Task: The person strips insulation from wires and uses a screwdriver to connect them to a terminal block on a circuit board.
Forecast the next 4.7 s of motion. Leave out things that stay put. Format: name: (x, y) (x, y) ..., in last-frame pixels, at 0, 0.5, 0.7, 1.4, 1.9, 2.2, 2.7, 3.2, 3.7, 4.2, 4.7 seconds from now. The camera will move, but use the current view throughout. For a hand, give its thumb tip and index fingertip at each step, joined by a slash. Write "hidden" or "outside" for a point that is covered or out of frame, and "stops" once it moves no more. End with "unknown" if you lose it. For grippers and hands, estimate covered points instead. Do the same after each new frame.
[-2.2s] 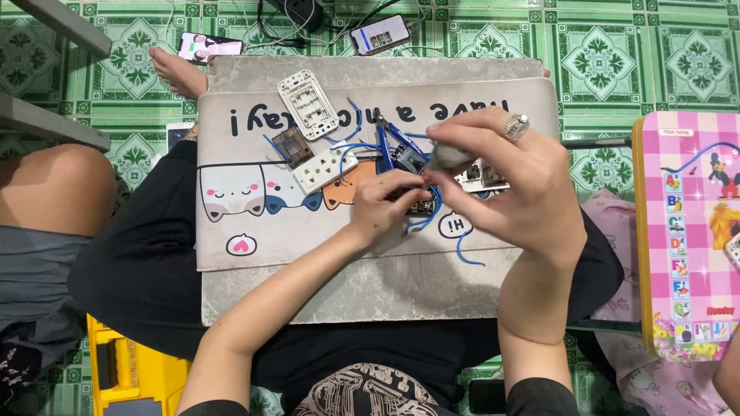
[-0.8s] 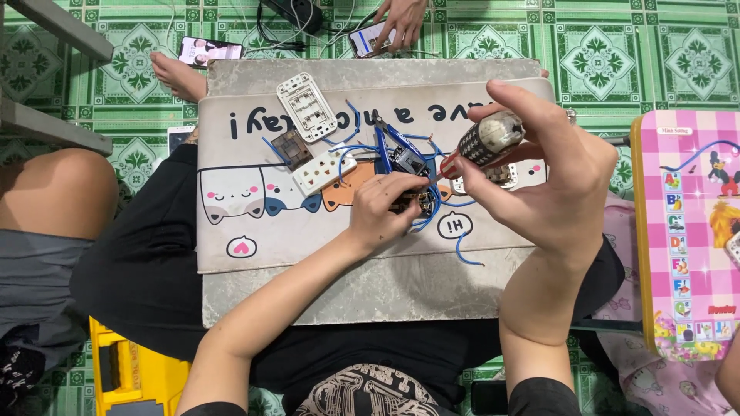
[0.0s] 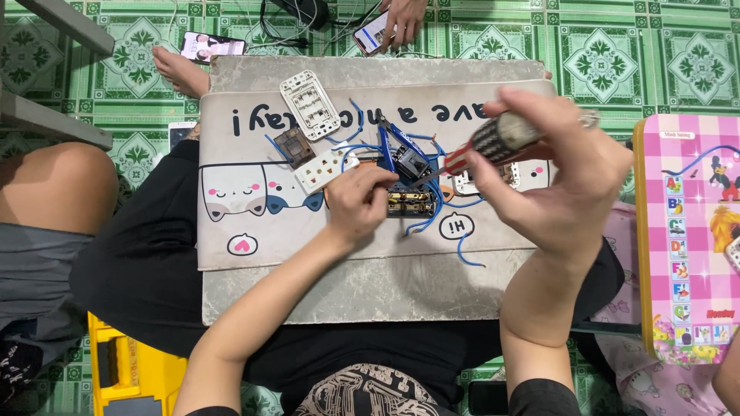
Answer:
red-handled screwdriver: (460, 158) (415, 167) (419, 164) (422, 160) (429, 156) (427, 156) (443, 158) (414, 164) stops
left hand: (376, 185)/(396, 180) (371, 183)/(382, 191) (372, 185)/(387, 186) (371, 177)/(393, 170) (377, 184)/(398, 168) (389, 183)/(399, 163) (387, 179)/(397, 157) (377, 186)/(398, 175) (376, 189)/(394, 184) (388, 189)/(395, 189) (391, 189)/(395, 190)
right hand: (475, 141)/(504, 97) (405, 165)/(419, 118) (411, 158)/(430, 114) (414, 152)/(435, 108) (425, 145)/(450, 105) (423, 148)/(451, 105) (442, 146)/(481, 104) (403, 162)/(422, 115) (395, 171)/(422, 123) (398, 163)/(414, 125) (395, 164)/(417, 125)

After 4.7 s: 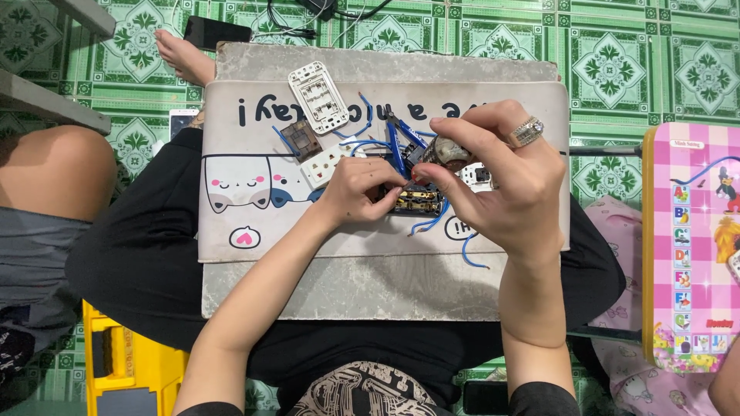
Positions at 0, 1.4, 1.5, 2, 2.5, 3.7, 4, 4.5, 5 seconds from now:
red-handled screwdriver: (430, 164) (434, 171) (426, 173) (420, 177) (436, 178) (413, 183) (417, 170) (409, 174) (423, 172)
left hand: (401, 187)/(405, 188) (412, 190)/(409, 192) (411, 191)/(408, 193) (409, 190)/(407, 194) (404, 187)/(415, 187) (415, 200)/(396, 191) (412, 190)/(415, 189) (419, 201)/(399, 190) (420, 197)/(413, 189)
right hand: (413, 163)/(438, 123) (419, 166)/(431, 131) (410, 166)/(422, 129) (425, 156)/(408, 140) (467, 175)/(424, 149) (431, 186)/(411, 167) (417, 157)/(433, 137) (417, 163)/(423, 147) (407, 173)/(461, 182)

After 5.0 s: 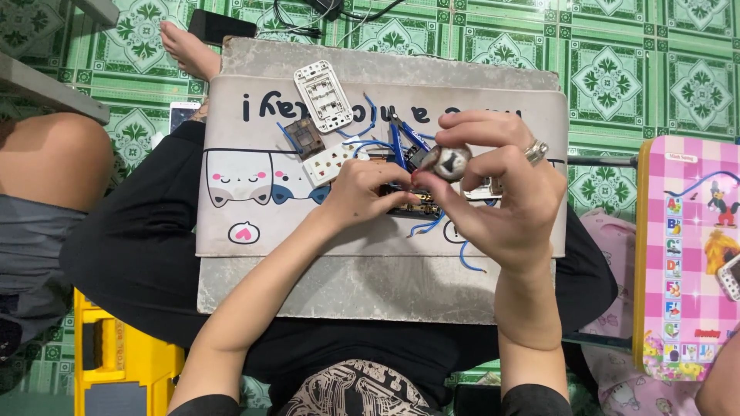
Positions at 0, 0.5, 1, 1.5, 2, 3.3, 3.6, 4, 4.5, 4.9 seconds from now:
red-handled screwdriver: (430, 172) (431, 170) (436, 171) (448, 170) (470, 164) (547, 173) (532, 174) (553, 158) (517, 151) (480, 178)
short yellow wire: hidden hidden (400, 194) (392, 197) (385, 188) hidden hidden hidden (383, 180) (385, 155)
left hand: (421, 199)/(414, 190) (417, 193)/(417, 186) (410, 205)/(390, 188) (385, 200)/(391, 199) (373, 187)/(384, 190) (409, 190)/(415, 165) (413, 188)/(415, 183) (404, 188)/(420, 170) (377, 178)/(372, 176) (381, 156)/(384, 158)
right hand: (414, 173)/(467, 183) (407, 169)/(417, 140) (419, 155)/(423, 136) (433, 148)/(453, 105) (468, 136)/(493, 96) (612, 151)/(648, 146) (590, 154)/(620, 147) (606, 153)/(628, 155) (557, 148)/(591, 156) (489, 205)/(504, 203)

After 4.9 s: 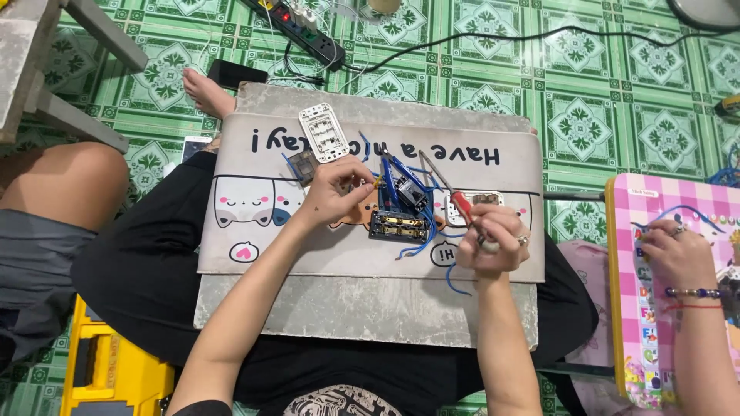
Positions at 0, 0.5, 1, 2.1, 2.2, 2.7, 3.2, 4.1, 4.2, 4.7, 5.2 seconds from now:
red-handled screwdriver: (460, 203) (431, 207) (437, 195) stops
short yellow wire: (377, 183) (396, 196) (407, 210) (411, 215) (410, 215) (407, 215) (402, 218) (406, 213) (407, 212) stops
left hand: (373, 183)/(376, 185) (391, 197)/(396, 196) (399, 207)/(401, 208) (401, 213)/(405, 212) (401, 212)/(404, 211) (401, 213)/(403, 211) (402, 215)/(404, 213) (402, 210)/(400, 210) (402, 213)/(398, 213) (399, 207)/(399, 206) (400, 206)/(401, 201)
right hand: (469, 228)/(482, 226) (413, 263)/(410, 258) (415, 219)/(422, 218) (418, 219)/(414, 204) (413, 221)/(414, 201) (412, 218)/(411, 208) (412, 218)/(409, 215) (412, 215)/(409, 211) (411, 214)/(407, 209) (414, 211)/(413, 209) (418, 208)/(417, 205)

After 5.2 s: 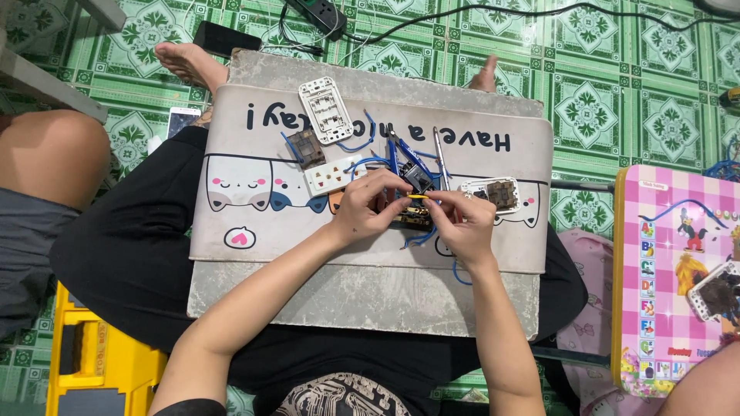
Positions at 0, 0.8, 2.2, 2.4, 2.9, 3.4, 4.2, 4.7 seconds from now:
short yellow wire: (416, 196) (418, 196) (413, 190) (405, 187) (389, 194) hidden hidden hidden
brass terminal strip: (412, 220) (412, 220) (412, 220) (412, 220) (412, 220) (412, 220) (410, 210) (420, 202)
left hand: (409, 196)/(411, 190) (408, 187)/(409, 188) (401, 187)/(402, 186) (396, 185)/(394, 186) (382, 191)/(377, 191) (378, 201)/(371, 190) (394, 217)/(391, 214) (397, 192)/(403, 191)
right hand: (427, 198)/(426, 195) (426, 200)/(426, 200) (428, 199)/(431, 194) (430, 194)/(429, 195) (434, 191)/(433, 193) (421, 224)/(426, 218) (423, 216)/(426, 214) (437, 204)/(439, 200)

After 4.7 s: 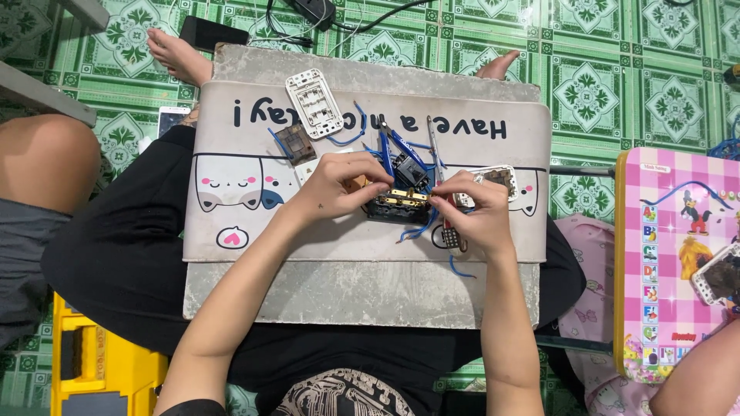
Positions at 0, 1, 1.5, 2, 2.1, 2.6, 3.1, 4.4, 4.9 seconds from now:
brass terminal strip: (409, 196) (414, 200) (413, 201) (415, 198) (415, 198) (416, 194) (418, 186) (431, 199) (430, 201)
left hand: (388, 186)/(394, 185) (395, 197)/(400, 178) (393, 193)/(398, 179) (393, 201)/(400, 181) (393, 201)/(400, 182) (395, 195)/(400, 177) (398, 186)/(400, 170) (411, 201)/(414, 183) (412, 203)/(414, 183)
right hand: (430, 197)/(432, 193) (429, 203)/(436, 190) (431, 204)/(440, 193) (431, 203)/(439, 199) (431, 203)/(439, 200) (433, 202)/(439, 200) (428, 199)/(439, 184) (417, 201)/(423, 194) (414, 204)/(420, 193)

